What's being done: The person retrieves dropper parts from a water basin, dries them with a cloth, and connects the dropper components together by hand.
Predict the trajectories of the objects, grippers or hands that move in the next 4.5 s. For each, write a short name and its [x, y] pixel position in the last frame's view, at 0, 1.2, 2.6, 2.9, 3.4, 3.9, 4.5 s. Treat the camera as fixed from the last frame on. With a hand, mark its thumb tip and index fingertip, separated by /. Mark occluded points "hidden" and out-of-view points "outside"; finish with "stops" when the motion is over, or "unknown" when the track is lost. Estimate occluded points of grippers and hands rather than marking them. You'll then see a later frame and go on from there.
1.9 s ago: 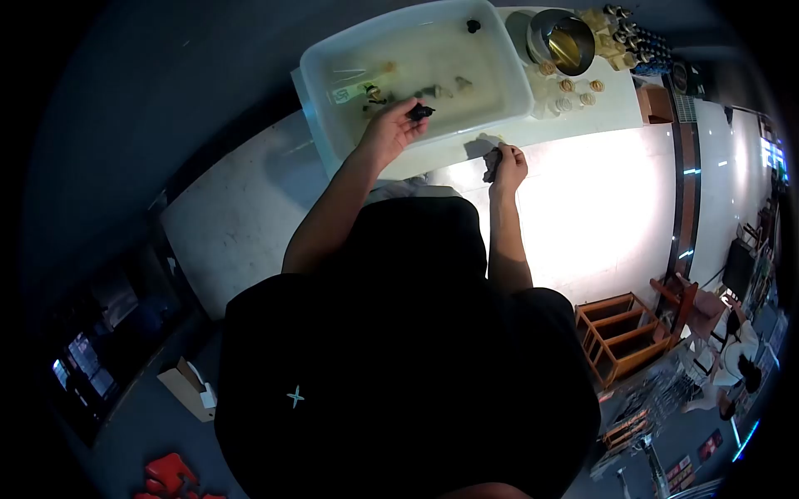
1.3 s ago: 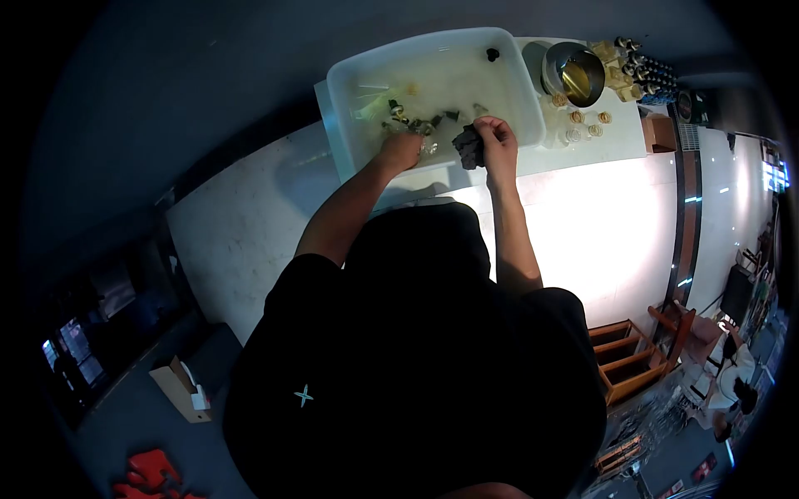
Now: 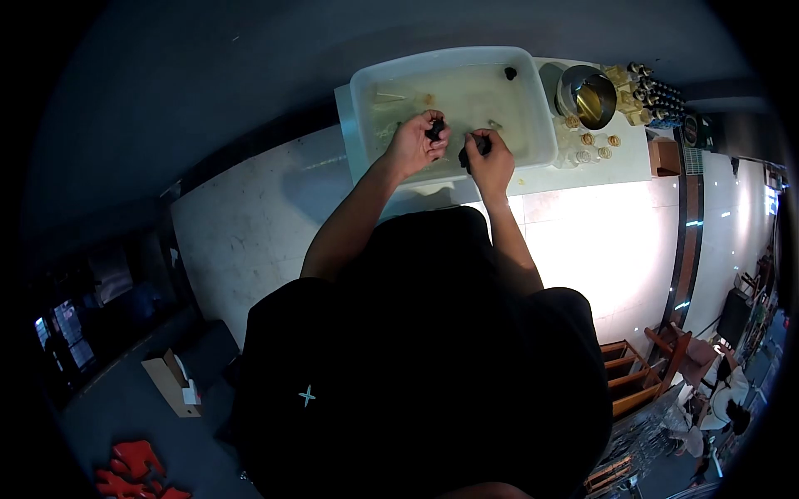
dark gray cloth: [474, 151] [474, 151] [475, 156] [471, 170] stops
black dropper stopper: [434, 128] [441, 134] hidden hidden [453, 135] [451, 133] [461, 133]
left hand: [430, 125]/[441, 121] [446, 147]/[457, 124] [441, 137]/[449, 138] [444, 139]/[451, 140] [443, 136]/[449, 135] [423, 120]/[445, 131] [408, 108]/[454, 131]
right hand: [470, 138]/[479, 135] [470, 139]/[477, 136] [460, 137]/[461, 132] [464, 137]/[461, 137] [467, 136]/[462, 137] [460, 142]/[459, 130] [465, 143]/[468, 132]

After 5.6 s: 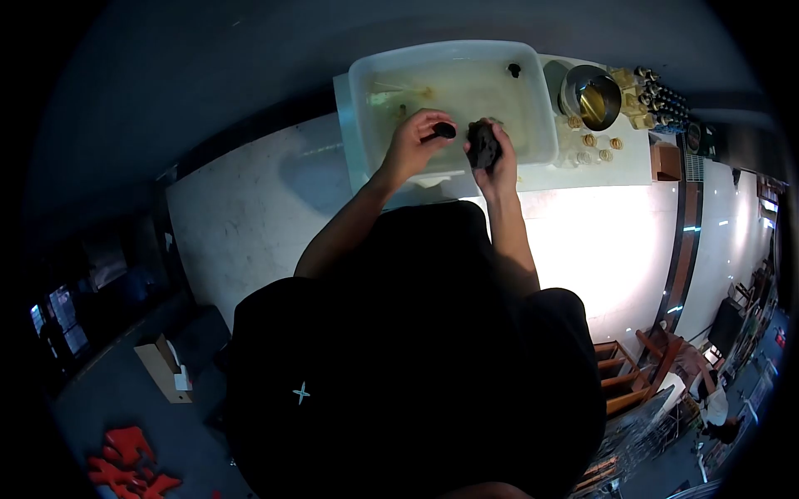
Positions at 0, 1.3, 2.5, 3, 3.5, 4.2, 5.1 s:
dark gray cloth: [482, 145] [460, 148] [461, 147] [459, 146] [456, 147] [451, 160] [464, 153]
left hand: [451, 140]/[450, 120] [438, 134]/[437, 133] [443, 117]/[446, 139] [442, 122]/[440, 147] [432, 116]/[436, 143] [439, 139]/[436, 139] [442, 142]/[441, 129]
right hand: [490, 128]/[483, 120] [444, 140]/[456, 132] [447, 135]/[461, 130] [462, 121]/[467, 120] [440, 141]/[454, 130] [446, 135]/[439, 135] [458, 127]/[454, 115]

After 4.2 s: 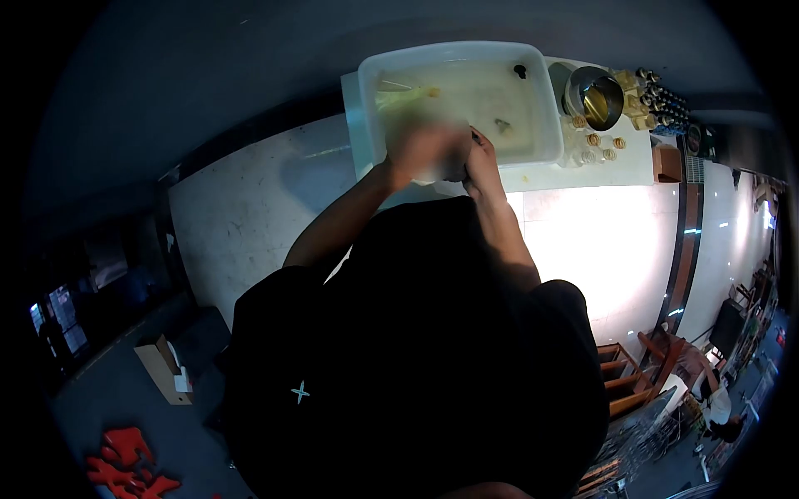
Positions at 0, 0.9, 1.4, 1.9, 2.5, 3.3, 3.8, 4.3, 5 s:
dark gray cloth: [462, 156] [475, 147] [479, 138] [472, 143] [455, 131] [495, 130] [503, 118] [493, 134] [493, 116]
black dropper stopper: hidden hidden hidden [455, 125] [446, 131] [438, 137] [438, 153] [424, 114] [439, 124]
left hand: [449, 135]/[446, 136] [453, 137]/[453, 125] [460, 134]/[465, 126] [447, 110]/[449, 128] [438, 119]/[445, 131] [442, 132]/[431, 133] [435, 154]/[437, 147] [426, 120]/[420, 109] [440, 138]/[435, 129]
right hand: [457, 131]/[450, 131] [469, 123]/[465, 111] [456, 133]/[461, 113] [488, 112]/[475, 112] [446, 121]/[455, 112] [495, 126]/[503, 123] [508, 117]/[520, 113] [488, 140]/[494, 132] [436, 126]/[442, 120]

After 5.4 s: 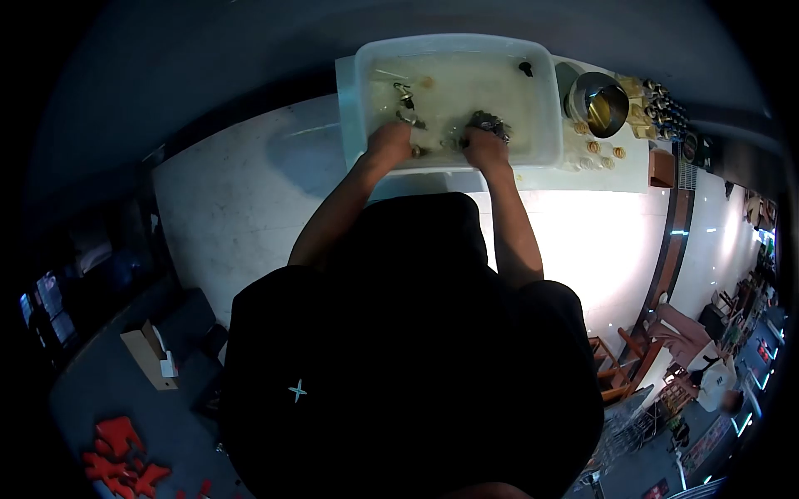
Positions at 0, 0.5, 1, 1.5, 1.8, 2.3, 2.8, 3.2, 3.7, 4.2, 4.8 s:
black dropper stopper: [464, 142] [465, 144] [470, 139] [464, 123] [470, 118] [464, 122] [463, 123] [458, 127] [449, 126] [449, 125] [439, 131]
gold and black dropper spout: [409, 119] [415, 115] [421, 111] [427, 107] [428, 103] [427, 109] [444, 117] [446, 126] [436, 125] [417, 122] [421, 130]
left hand: [406, 146]/[405, 137] [414, 140]/[414, 131] [410, 119]/[410, 113] [424, 99]/[426, 93] [416, 95]/[431, 95] [430, 107]/[428, 99] [429, 111]/[434, 103] [440, 127]/[443, 114] [428, 123]/[431, 117] [406, 124]/[407, 115] [413, 128]/[413, 124]
right hand: [469, 150]/[466, 142] [470, 149]/[467, 141] [472, 145]/[474, 137] [463, 132]/[471, 117] [466, 127]/[472, 112] [461, 127]/[465, 124] [473, 128]/[467, 120] [459, 133]/[456, 121] [445, 132]/[446, 120] [449, 133]/[452, 122] [441, 141]/[443, 128]

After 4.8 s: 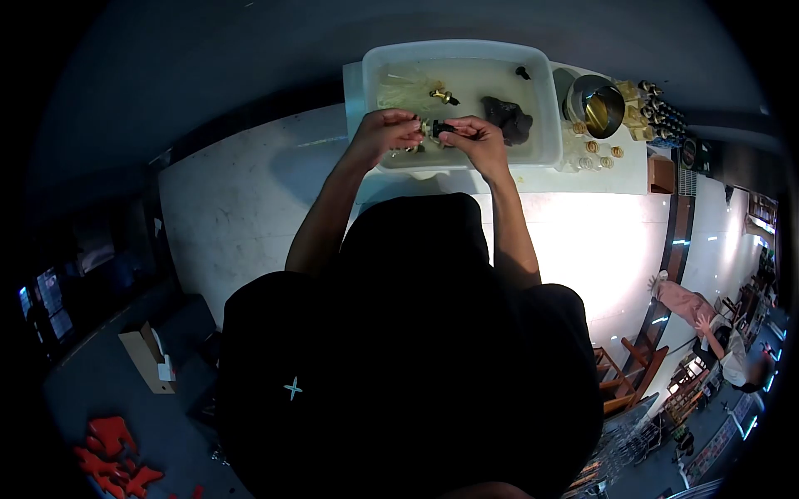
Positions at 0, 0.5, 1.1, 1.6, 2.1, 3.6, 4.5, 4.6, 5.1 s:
black dropper stopper: [442, 127] [433, 125] [428, 128] [441, 125] [439, 122] [398, 126] [445, 132] [459, 127] [469, 136]
gold and black dropper spout: [424, 126] [421, 123] [416, 125] [432, 122] [430, 115] [387, 133] [443, 124] [459, 118] [463, 137]
left hand: [417, 123]/[417, 121] [414, 118]/[418, 116] [414, 108]/[417, 118] [429, 104]/[434, 114] [426, 96]/[428, 102] [381, 124]/[391, 122] [389, 144]/[397, 148] [395, 140]/[402, 145] [430, 132]/[431, 135]
right hand: [444, 137]/[445, 124] [440, 132]/[441, 122] [430, 137]/[440, 129] [439, 125]/[446, 138] [443, 111]/[445, 140] [400, 146]/[408, 124] [437, 126]/[448, 124] [450, 118]/[461, 111] [459, 135]/[469, 136]

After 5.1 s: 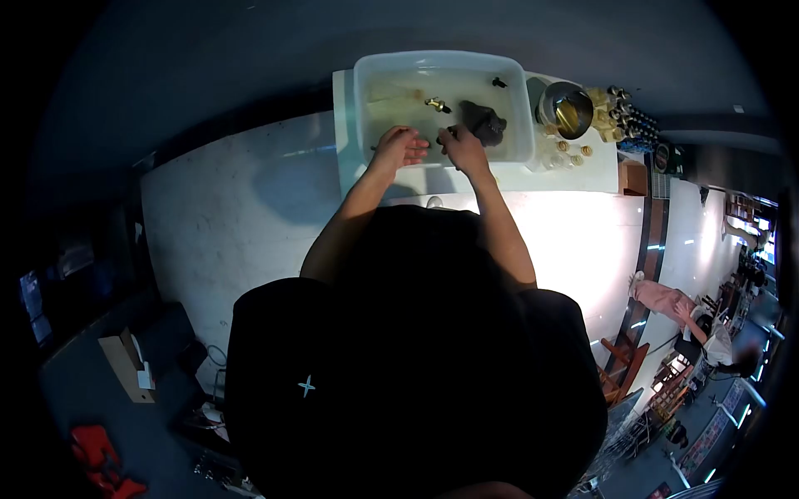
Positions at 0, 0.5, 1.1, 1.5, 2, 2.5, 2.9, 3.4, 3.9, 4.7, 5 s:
dark gray cloth: [482, 122] [482, 122] [482, 122] [482, 122] [482, 122] [482, 122] [482, 122] [482, 122] [482, 122] [467, 131] [468, 131]
black dropper stopper: [449, 135] [483, 156] [507, 185] [522, 192] [516, 180] [530, 178] [521, 178] [510, 178] stops
gold and black dropper spout: [444, 136] [478, 150] [500, 182] [519, 182] [514, 171] [524, 173] [516, 172] [506, 171] stops
gold and black dropper spout: hidden [392, 146] [392, 146] [392, 146] [392, 146] [392, 146] hidden hidden hidden [418, 133] [421, 136]
left hand: [415, 130]/[416, 133] [453, 147]/[454, 148] [496, 185]/[494, 173] [511, 182]/[505, 178] [496, 174]/[493, 177] [486, 160]/[484, 165] [430, 134]/[423, 126] [412, 149]/[409, 136] [404, 147]/[403, 141] [414, 128]/[418, 126] [409, 123]/[412, 117]
right hand: [441, 133]/[450, 136] [491, 142]/[484, 148] [513, 183]/[508, 183] [523, 191]/[521, 189] [516, 182]/[516, 179] [539, 165]/[542, 162] [484, 132]/[484, 128] [443, 153]/[446, 144] [448, 149]/[456, 124] [445, 146]/[451, 134] [414, 142]/[413, 131]

